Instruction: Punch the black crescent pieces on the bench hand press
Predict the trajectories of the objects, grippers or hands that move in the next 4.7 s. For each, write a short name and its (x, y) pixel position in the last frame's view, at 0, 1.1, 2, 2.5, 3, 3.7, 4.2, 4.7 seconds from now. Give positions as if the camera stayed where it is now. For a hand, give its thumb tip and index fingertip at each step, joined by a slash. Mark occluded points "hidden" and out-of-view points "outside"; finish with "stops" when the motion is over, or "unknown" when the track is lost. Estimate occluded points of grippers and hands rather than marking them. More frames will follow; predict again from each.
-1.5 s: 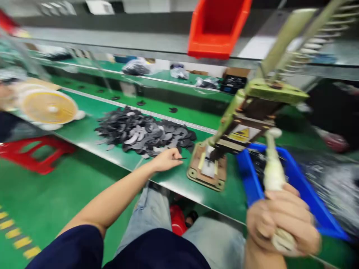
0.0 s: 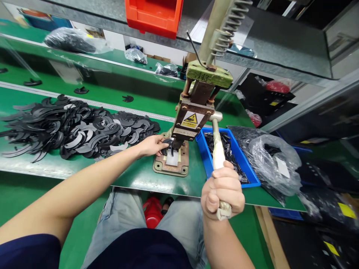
tape-wrapped press lever: (219, 157) (295, 120) stops
black crescent piece: (167, 142) (156, 163) (163, 174) (160, 169) (155, 112) (148, 106) stops
black crescent piece with clip: (172, 149) (168, 167) (169, 176) (166, 174) (156, 115) (148, 106) stops
left hand: (171, 147)/(164, 146) (162, 165)/(152, 167) (164, 177)/(151, 181) (161, 170)/(157, 171) (156, 111)/(153, 113) (152, 159)/(155, 155) (155, 175)/(155, 171) (153, 172)/(154, 172)
right hand: (212, 193)/(211, 195) (168, 173)/(171, 167) (165, 185)/(162, 181) (176, 180)/(175, 173) (193, 176)/(191, 172) (198, 179)/(195, 177) (219, 155)/(223, 152) (232, 155)/(232, 155)

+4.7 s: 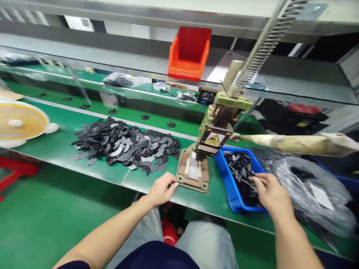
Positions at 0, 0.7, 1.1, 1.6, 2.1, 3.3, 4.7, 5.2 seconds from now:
tape-wrapped press lever: (294, 143) (294, 143) (294, 143) (294, 143) (280, 154) (237, 171) stops
small black clip: (251, 178) (205, 210) (205, 212) (193, 174) (198, 164) (197, 164) hidden hidden
black crescent piece: hidden hidden hidden hidden hidden (152, 162) (192, 162) (192, 163)
left hand: (175, 184)/(176, 185) (189, 216)/(193, 210) (191, 216)/(193, 215) (186, 173)/(183, 170) (189, 166)/(191, 168) (148, 164)/(151, 164) (192, 164)/(188, 164) (194, 164)/(191, 163)
right hand: (250, 175)/(250, 175) (203, 210)/(199, 210) (200, 214)/(197, 212) (259, 180)/(263, 166) (304, 166)/(287, 154) (229, 197)/(231, 199) (228, 199)/(231, 201) (231, 201)/(231, 201)

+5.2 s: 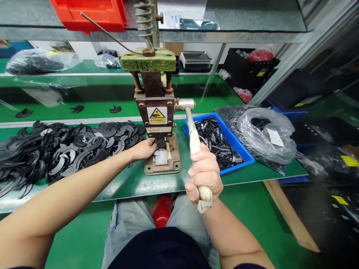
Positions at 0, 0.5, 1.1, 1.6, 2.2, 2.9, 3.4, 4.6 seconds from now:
tape-wrapped press lever: (195, 145) (192, 143) (192, 142) (192, 143) (192, 143) (192, 142) (234, 88) (234, 88)
black crescent piece: (159, 146) (156, 147) (156, 147) (156, 147) (156, 147) (156, 147) (154, 152) (150, 177)
black crescent piece: hidden hidden hidden (125, 143) (150, 142) (151, 143) (145, 152) (145, 175)
left hand: (162, 145)/(161, 145) (151, 165)/(155, 159) (125, 147)/(116, 144) (129, 146)/(126, 146) (155, 147)/(152, 148) (158, 148)/(153, 149) (153, 152)/(147, 155) (156, 180)/(142, 185)
right hand: (187, 185)/(190, 183) (186, 179)/(191, 180) (184, 177)/(190, 179) (186, 179)/(190, 180) (185, 179)/(190, 180) (186, 180)/(191, 182) (219, 130)/(220, 107) (157, 182)/(154, 177)

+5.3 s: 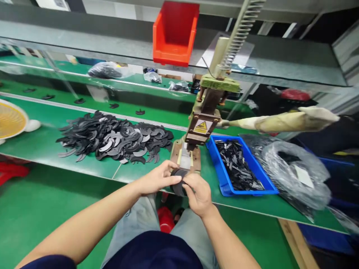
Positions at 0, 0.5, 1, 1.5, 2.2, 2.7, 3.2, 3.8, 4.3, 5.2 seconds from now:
tape-wrapped press lever: (278, 122) (278, 122) (278, 122) (278, 122) (278, 122) (278, 122) (278, 122) (278, 122) (274, 127) (228, 155)
black crescent piece: (179, 185) (165, 133) (176, 122) stops
black crescent piece: (178, 175) (165, 133) (176, 122) stops
small black clip: hidden hidden hidden hidden (244, 165) (188, 194) (186, 196) (177, 175) (183, 153) (186, 153)
left hand: (182, 179)/(178, 174) (168, 134)/(165, 137) (175, 124)/(175, 125) (166, 178)/(165, 174) (168, 178)/(167, 177) (179, 196)/(182, 188) (181, 200)/(184, 195) (179, 182)/(179, 173) (182, 155)/(181, 154) (165, 149)/(166, 145)
right hand: (185, 186)/(179, 180) (206, 177)/(207, 170) (207, 178)/(206, 172) (229, 170)/(229, 166) (244, 167)/(242, 164) (196, 197)/(195, 192) (193, 200)/(191, 195) (203, 191)/(200, 183) (311, 147)/(307, 111) (219, 185)/(220, 188)

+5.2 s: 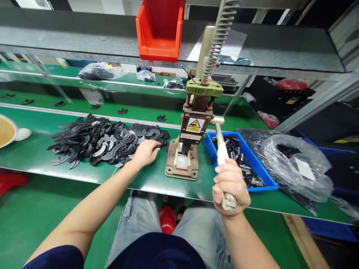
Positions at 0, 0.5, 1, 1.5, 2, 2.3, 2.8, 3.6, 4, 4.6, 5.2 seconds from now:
tape-wrapped press lever: (222, 153) (223, 154) (223, 155) (224, 156) (223, 154) (223, 154) (223, 153) (222, 154) (222, 154) (221, 153) (263, 116)
black crescent piece: hidden (155, 142) (164, 148) (181, 151) (181, 152) stops
black crescent piece: hidden hidden hidden hidden hidden hidden (151, 134) (169, 150) (175, 151) (176, 148) (173, 153)
left hand: (160, 149)/(162, 146) (154, 145)/(155, 143) (169, 151)/(162, 149) (183, 153)/(176, 152) (184, 154)/(181, 152) (179, 155)/(178, 153) (150, 138)/(151, 132) (168, 150)/(168, 148) (179, 151)/(173, 151) (181, 154)/(175, 152) (179, 152)/(172, 153)
right hand: (214, 187)/(215, 190) (215, 186)/(216, 189) (214, 187)/(217, 191) (214, 187)/(217, 191) (216, 186)/(218, 190) (216, 185)/(217, 189) (217, 185)/(218, 189) (217, 186)/(217, 189) (216, 185)/(217, 188) (218, 186)/(218, 189) (257, 150)/(289, 118)

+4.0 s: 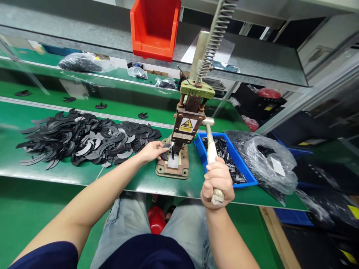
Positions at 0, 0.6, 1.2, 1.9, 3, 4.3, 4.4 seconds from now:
tape-wrapped press lever: (212, 152) (211, 151) (250, 118) (255, 121) stops
black crescent piece: (173, 152) (173, 152) (171, 152) (164, 180) (168, 179) (172, 117) (172, 117)
black crescent piece: (167, 149) (168, 146) (164, 151) (155, 178) (165, 173) (172, 117) (172, 117)
left hand: (171, 149)/(164, 150) (172, 152)/(166, 150) (171, 150)/(163, 152) (162, 176)/(152, 177) (167, 179)/(153, 186) (167, 126)/(166, 126) (163, 137)/(163, 137)
right hand: (206, 182)/(207, 184) (208, 182)/(208, 185) (244, 148)/(271, 121) (161, 179)/(162, 179) (166, 183)/(165, 183) (193, 171)/(192, 166) (191, 173)/(190, 168)

